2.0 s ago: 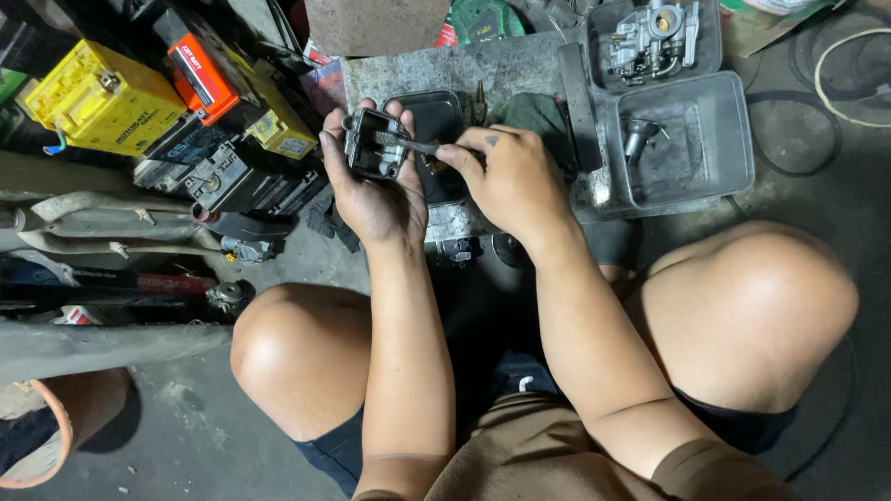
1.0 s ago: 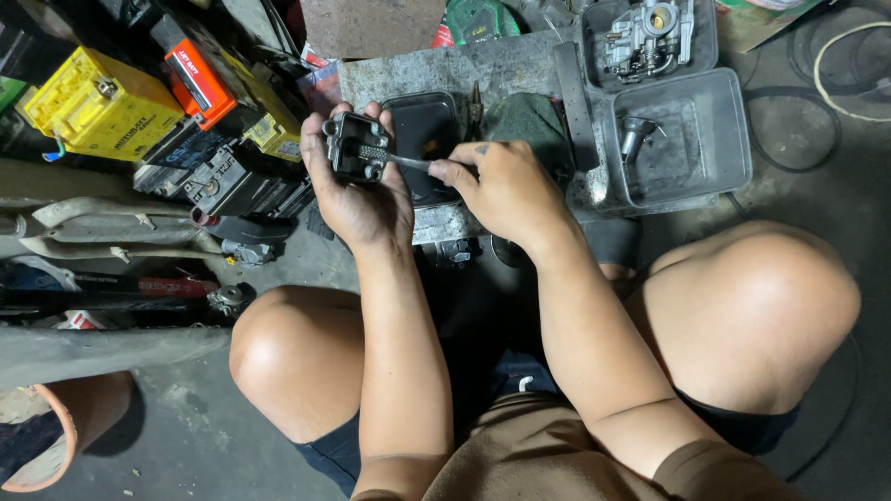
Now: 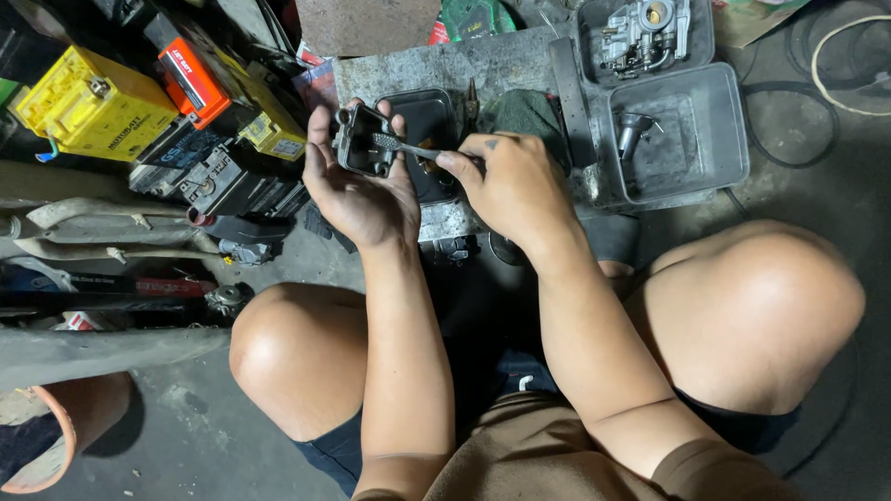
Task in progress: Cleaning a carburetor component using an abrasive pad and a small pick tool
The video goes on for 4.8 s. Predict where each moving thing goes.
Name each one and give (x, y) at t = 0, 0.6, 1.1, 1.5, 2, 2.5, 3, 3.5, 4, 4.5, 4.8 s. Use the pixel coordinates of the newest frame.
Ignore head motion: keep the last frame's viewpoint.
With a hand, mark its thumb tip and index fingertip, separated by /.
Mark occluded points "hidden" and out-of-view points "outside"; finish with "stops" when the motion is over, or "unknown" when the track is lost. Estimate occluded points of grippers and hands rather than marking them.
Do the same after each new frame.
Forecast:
metal carburetor float bowl: (366, 141) (380, 134) (370, 142) (362, 144) (363, 148) (374, 131) (382, 134) (383, 134) (377, 138) (361, 149) (356, 156)
toothbrush with green-tipped handle: (425, 153) (439, 154) (427, 165) (434, 164) (427, 171) (429, 160) (436, 153) (429, 152) (436, 160) (421, 164) (415, 174)
left hand: (307, 148)/(321, 114) (331, 129)/(353, 104) (334, 147)/(344, 129) (321, 148)/(325, 132) (317, 147)/(336, 122) (314, 137)/(340, 110) (331, 133)/(349, 106) (322, 131)/(361, 102) (343, 135)/(342, 103) (318, 145)/(324, 112) (309, 146)/(327, 116)
right hand: (445, 155)/(453, 163) (453, 156)/(467, 162) (436, 167)/(452, 187) (441, 165)/(453, 187) (445, 175)/(462, 206) (440, 166)/(446, 179) (449, 159)/(456, 184) (443, 156)/(443, 165) (445, 161)/(459, 185) (436, 163)/(436, 184) (434, 173)/(432, 201)

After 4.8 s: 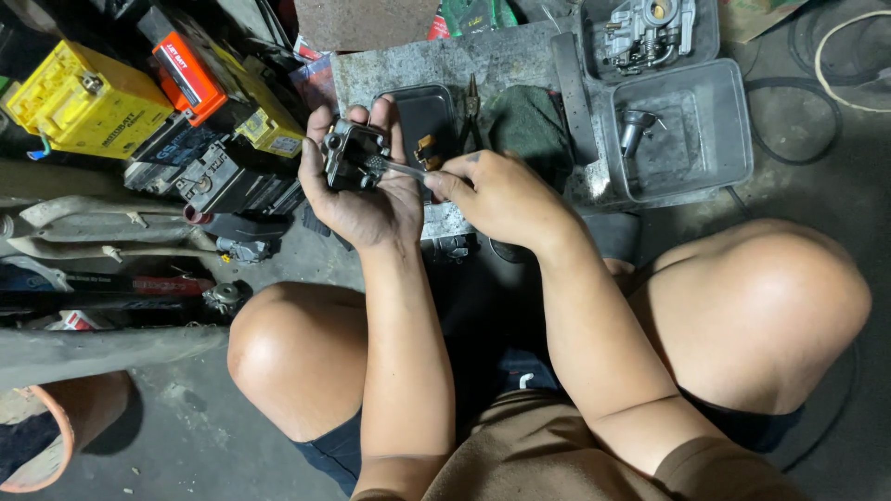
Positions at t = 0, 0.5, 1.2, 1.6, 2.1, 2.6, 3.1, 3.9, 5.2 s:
metal carburetor float bowl: (355, 154) (345, 149) (365, 110) (357, 123) (365, 139) (374, 147) (373, 145) (377, 143) hidden
toothbrush with green-tipped handle: (415, 173) (417, 165) (460, 150) (461, 121) (433, 157) (433, 137) (446, 111) (470, 174) (470, 174)
left hand: (307, 144)/(325, 113) (289, 144)/(308, 120) (367, 130)/(337, 89) (313, 139)/(339, 85) (297, 143)/(331, 115) (313, 131)/(348, 94) (306, 135)/(360, 95) (313, 135)/(372, 103) (416, 116)/(467, 74)
right hand: (434, 171)/(432, 200) (436, 165)/(438, 187) (476, 185)/(477, 162) (482, 128)/(469, 146) (461, 153)/(459, 152) (458, 139)/(454, 144) (472, 130)/(470, 136) (516, 126)/(538, 107) (496, 151)/(470, 90)

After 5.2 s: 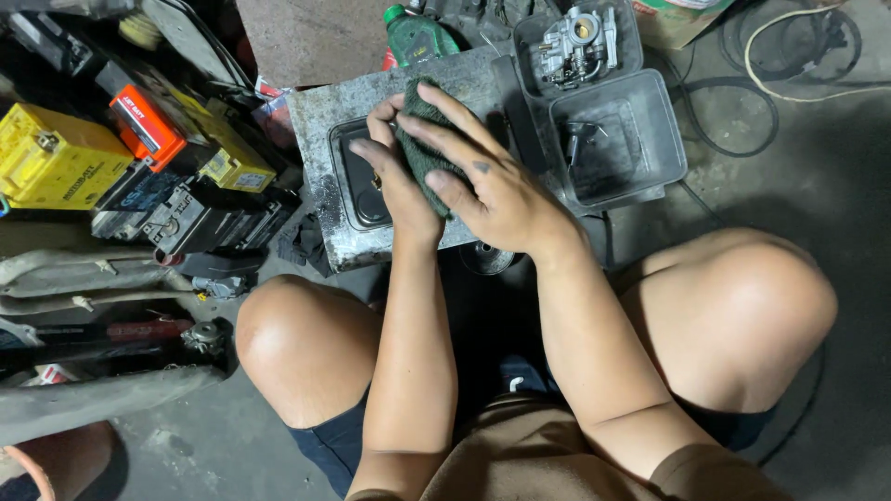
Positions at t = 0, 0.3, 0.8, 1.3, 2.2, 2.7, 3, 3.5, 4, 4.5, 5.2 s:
metal carburetor float bowl: hidden hidden hidden hidden (414, 146) (405, 148) (405, 143) (403, 149) (388, 157) (423, 143) (452, 120)
dark green cleaning cloth: (432, 150) (441, 153) (459, 152) (457, 160) (471, 146) (446, 157) (443, 153) (443, 136) (426, 153) (455, 138) (482, 123)
left hand: (356, 149)/(404, 105) (358, 135)/(408, 101) (375, 118)/(423, 110) (373, 111)/(411, 102) (349, 116)/(383, 95) (356, 125)/(383, 100) (346, 130)/(364, 107) (336, 138)/(347, 121) (333, 143)/(352, 120) (372, 114)/(394, 97) (437, 133)/(408, 113)
right hand: (429, 176)/(402, 121) (434, 183)/(417, 118) (463, 196)/(433, 120) (463, 194)/(435, 152) (434, 182)/(445, 147) (455, 193)/(413, 131) (429, 186)/(434, 137) (425, 169)/(429, 128) (401, 221)/(406, 106) (420, 176)/(434, 101) (442, 155)/(472, 76)

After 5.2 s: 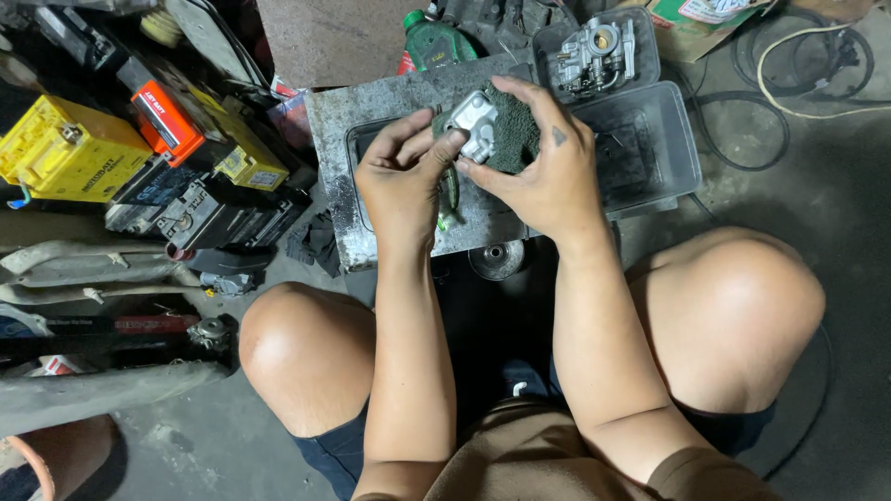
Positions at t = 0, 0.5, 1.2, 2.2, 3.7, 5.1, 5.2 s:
metal carburetor float bowl: (473, 125) (469, 105) (467, 102) (471, 125) (443, 132) (448, 148) (443, 142)
dark green cleaning cloth: (507, 129) (506, 117) (532, 134) (515, 139) (490, 139) (489, 152) (487, 148)
left hand: (458, 138)/(429, 118) (478, 144)/(462, 117) (444, 133)/(451, 114) (445, 139)/(451, 112) (461, 148)/(423, 98) (464, 152)/(414, 86) (465, 147)/(404, 87)
right hand: (463, 160)/(497, 83) (493, 145)/(508, 61) (496, 122)/(512, 109) (471, 176)/(484, 92) (503, 168)/(467, 121) (476, 178)/(462, 105) (474, 178)/(465, 101)

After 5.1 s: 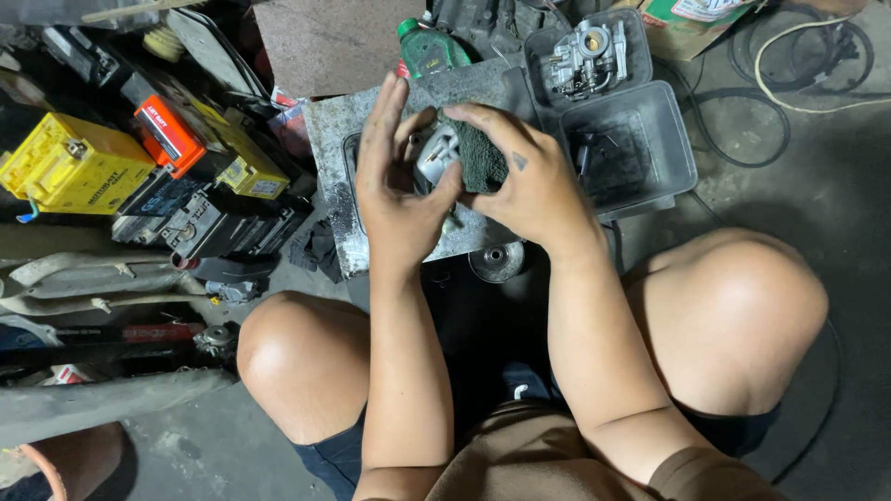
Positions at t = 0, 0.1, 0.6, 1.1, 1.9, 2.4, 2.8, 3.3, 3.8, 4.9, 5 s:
metal carburetor float bowl: (439, 152) (433, 146) (423, 137) (442, 160) (434, 154) (412, 142) (378, 137) (398, 131) (418, 131) (427, 113) (429, 103)
dark green cleaning cloth: (479, 154) (478, 151) (477, 157) (490, 163) (482, 162) (473, 162) (463, 203) (455, 161) (471, 151) (479, 134) (478, 125)
left hand: (454, 156)/(402, 92) (454, 150)/(392, 93) (451, 152)/(393, 95) (472, 172)/(427, 104) (469, 169)/(424, 106) (447, 154)/(389, 97) (397, 149)/(343, 99) (384, 150)/(345, 94) (430, 149)/(383, 94) (451, 146)/(391, 99) (450, 139)/(419, 109)
right hand: (468, 181)/(451, 110) (466, 181)/(453, 105) (448, 159)/(440, 112) (460, 176)/(442, 127) (467, 176)/(441, 125) (437, 193)/(450, 112) (434, 213)/(429, 176) (474, 145)/(478, 107) (474, 154)/(456, 101) (458, 142)/(464, 105) (459, 133)/(469, 98)

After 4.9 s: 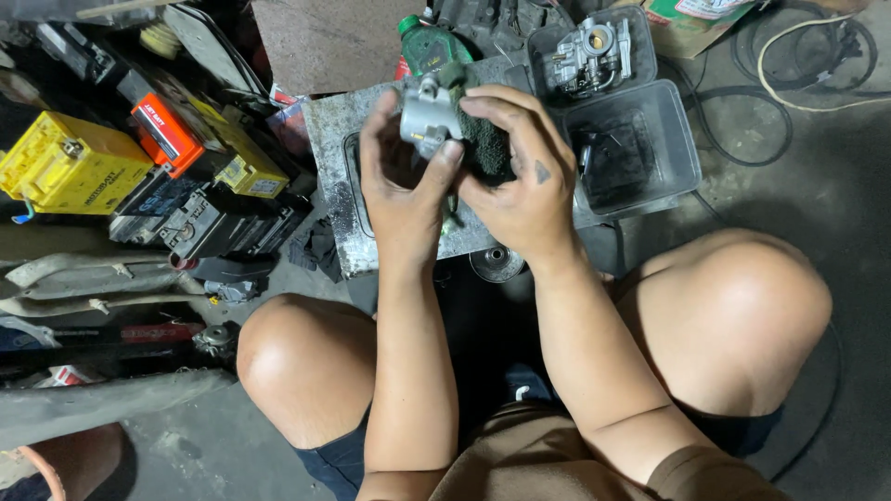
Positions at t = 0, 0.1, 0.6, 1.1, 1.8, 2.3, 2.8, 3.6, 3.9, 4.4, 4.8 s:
metal carburetor float bowl: (430, 116) (432, 105) (422, 126) (436, 135) (448, 143) (451, 151) (452, 164) (443, 157) (442, 156) (447, 155) (450, 159)
dark green cleaning cloth: (483, 136) (482, 127) (480, 136) (490, 133) (502, 145) (492, 141) (491, 169) (483, 158) (493, 161) (498, 161) (502, 156)
left hand: (455, 149)/(393, 100) (453, 141)/(422, 110) (444, 153)/(396, 105) (452, 166)/(411, 97) (465, 174)/(415, 89) (457, 182)/(412, 85) (463, 188)/(445, 126) (465, 177)/(435, 130) (469, 178)/(435, 131) (474, 178)/(441, 131) (481, 181)/(443, 136)
right hand: (462, 145)/(469, 107) (463, 135)/(473, 100) (459, 155)/(442, 125) (492, 135)/(488, 82) (485, 134)/(482, 121) (475, 140)/(488, 118) (481, 148)/(458, 125) (488, 157)/(455, 154) (479, 162)/(464, 140) (487, 144)/(472, 128) (482, 142)/(480, 138)

